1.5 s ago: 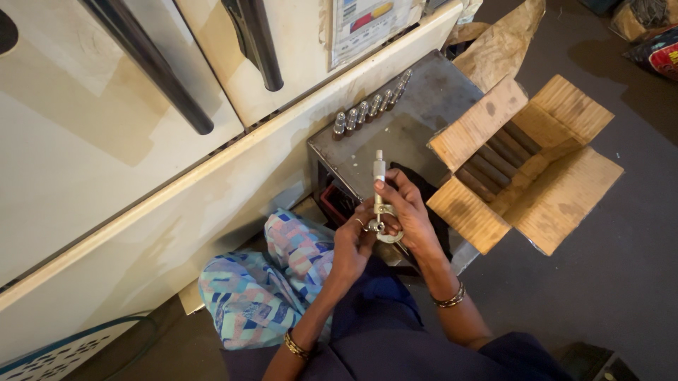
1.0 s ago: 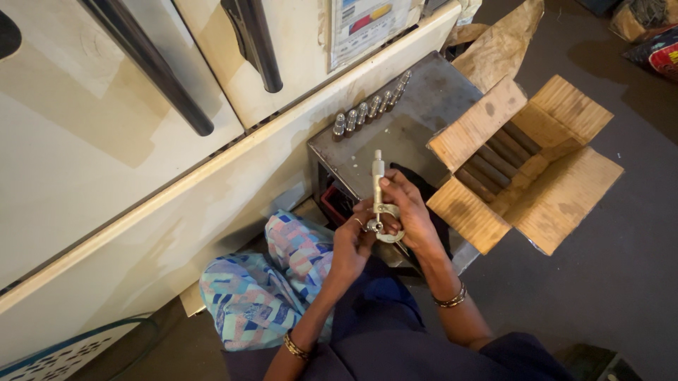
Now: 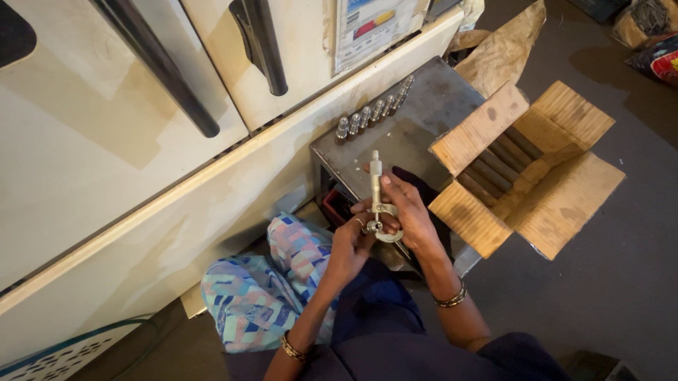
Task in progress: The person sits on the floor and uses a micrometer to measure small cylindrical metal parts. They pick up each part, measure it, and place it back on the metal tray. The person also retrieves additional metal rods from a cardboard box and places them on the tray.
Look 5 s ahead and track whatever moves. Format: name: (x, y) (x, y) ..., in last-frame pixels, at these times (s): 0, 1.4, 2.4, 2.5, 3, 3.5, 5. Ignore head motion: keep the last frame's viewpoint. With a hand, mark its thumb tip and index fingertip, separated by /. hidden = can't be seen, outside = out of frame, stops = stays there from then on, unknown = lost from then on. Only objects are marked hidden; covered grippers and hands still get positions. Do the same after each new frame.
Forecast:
silver micrometer: (378, 201) (374, 198) (373, 199) (372, 199) (373, 200) (368, 199) (363, 194)
shiny machined metal part: (374, 226) (371, 224) (367, 225) (366, 226) (366, 227) (364, 224) (361, 218)
left hand: (377, 233)/(381, 219) (373, 233)/(377, 216) (363, 232)/(378, 218) (362, 232)/(378, 219) (363, 233)/(376, 214) (361, 231)/(373, 210) (361, 223)/(373, 211)
right hand: (386, 177)/(365, 168) (376, 177)/(360, 166) (418, 169)/(369, 156) (423, 172)/(369, 158) (423, 175)/(371, 159) (378, 176)/(359, 167) (368, 171)/(353, 162)

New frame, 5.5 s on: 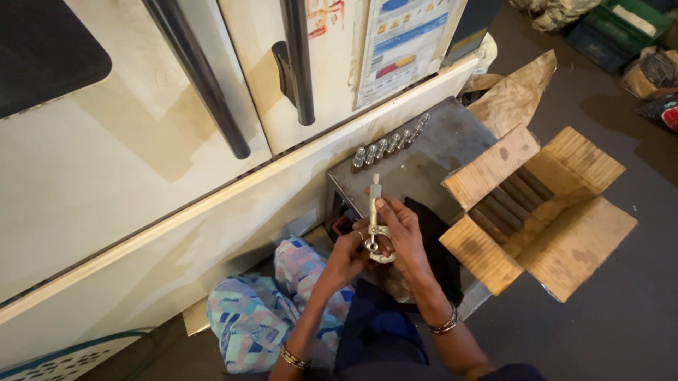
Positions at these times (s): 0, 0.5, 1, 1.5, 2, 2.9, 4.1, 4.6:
right hand: (381, 201)/(368, 190) (382, 202)/(368, 191) (382, 202)/(367, 192) (382, 200)/(368, 191) (381, 201)/(367, 192) (403, 196)/(375, 192) stops

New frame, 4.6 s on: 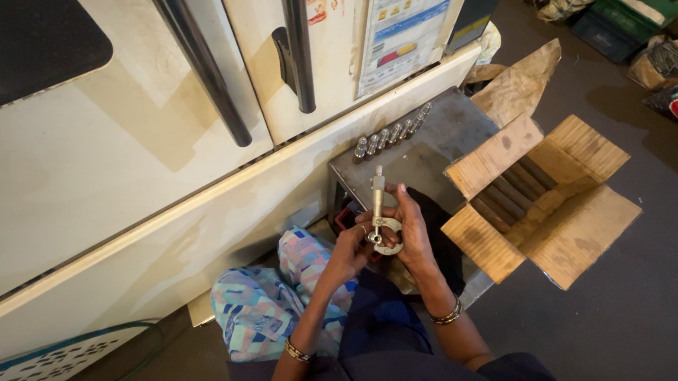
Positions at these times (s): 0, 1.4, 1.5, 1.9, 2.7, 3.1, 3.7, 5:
silver micrometer: (379, 214) (370, 227) (370, 229) (370, 222) (374, 189) stops
shiny machined metal part: (374, 238) (368, 251) (367, 252) (358, 253) (345, 237) (369, 233) (435, 124) (433, 113)
black cloth rag: (440, 238) (440, 238) (440, 238) (440, 238) (440, 238) (440, 238) (440, 238) (431, 259)
left hand: (378, 246)/(386, 228) (365, 255)/(370, 228) (363, 260)/(368, 229) (357, 258)/(361, 245) (358, 247)/(352, 233) (371, 255)/(343, 218) (368, 255)/(353, 229) (367, 255)/(353, 229)
right hand: (405, 185)/(375, 186) (369, 210)/(366, 216) (367, 211)/(364, 219) (376, 203)/(361, 206) (352, 221)/(349, 209) (366, 247)/(372, 234) (420, 121)/(433, 111) (408, 263)/(410, 232)

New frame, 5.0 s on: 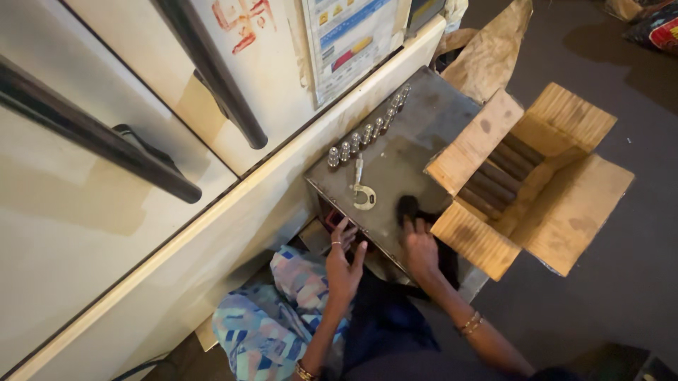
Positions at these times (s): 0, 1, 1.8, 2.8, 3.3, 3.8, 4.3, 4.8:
black cloth rag: (427, 241) (416, 248) (445, 255) stops
pair of dark metal rods: hidden hidden (480, 175) (480, 175) (474, 174) (414, 190) (389, 172) (387, 173)
left hand: (365, 242)/(347, 219) (371, 246)/(366, 228) (409, 258)/(397, 231) (414, 251)/(401, 223) (394, 237)/(385, 214) (380, 236)/(368, 216) (371, 235)/(360, 216) (371, 234)/(360, 215)
right hand: (408, 241)/(405, 210) (382, 271)/(389, 236) (488, 198)/(495, 182) (455, 190)/(473, 171) (460, 197)/(479, 177) (405, 210)/(424, 189) (374, 185)/(394, 170) (377, 184)/(387, 171)

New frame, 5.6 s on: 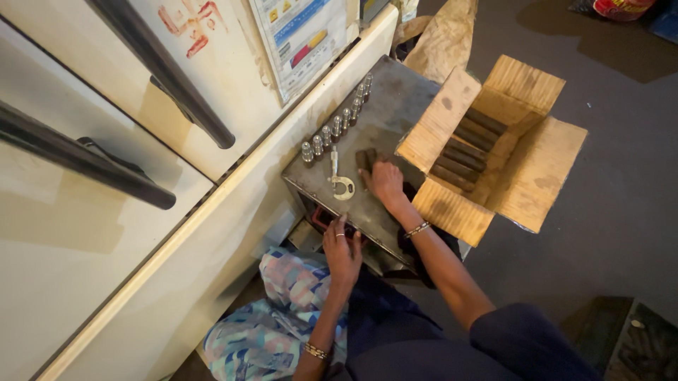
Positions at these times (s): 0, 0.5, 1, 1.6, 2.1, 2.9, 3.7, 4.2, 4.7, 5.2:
black cloth rag: (416, 252) (416, 252) (416, 252) (416, 252) (416, 252) (416, 252) (416, 252) (416, 252) (416, 252) (412, 237)
pair of dark metal rods: (454, 174) (454, 174) (454, 174) (454, 174) (446, 169) (403, 195) (392, 188) (393, 196) (389, 185) (389, 185)
left hand: (357, 233)/(343, 215) (355, 233)/(340, 216) (368, 237)/(354, 219) (436, 270)/(437, 240) (422, 253)/(420, 233) (407, 249)/(403, 235) (379, 235)/(371, 211) (381, 218)/(369, 191) (373, 212)/(370, 189) (383, 234)/(374, 217)
right hand: (351, 165)/(375, 147) (350, 164)/(377, 146) (452, 152)/(464, 152) (438, 183)/(455, 162) (426, 185)/(450, 173) (390, 209)/(404, 200) (376, 212)/(394, 189) (389, 233)/(396, 205) (383, 242)/(389, 214) (400, 239)/(396, 224)

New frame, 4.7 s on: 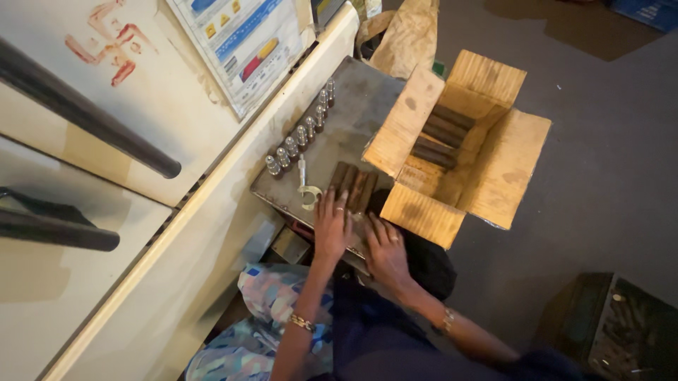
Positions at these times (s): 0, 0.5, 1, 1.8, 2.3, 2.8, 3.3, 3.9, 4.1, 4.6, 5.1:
black cloth rag: (423, 261) (386, 244) (355, 255) (389, 237) (396, 240) (357, 279) stops
left hand: (352, 215)/(347, 192) (363, 236)/(353, 219) (339, 241)/(360, 234) (355, 232)/(383, 228) (321, 233)/(332, 222) (96, 296)/(38, 291) outside outside outside outside outside
right hand: (364, 245)/(367, 216) (381, 240)/(375, 225) (347, 275)/(349, 240) (382, 254)/(374, 233) (382, 262)/(384, 231) (174, 270)/(137, 241) outside outside outside outside outside

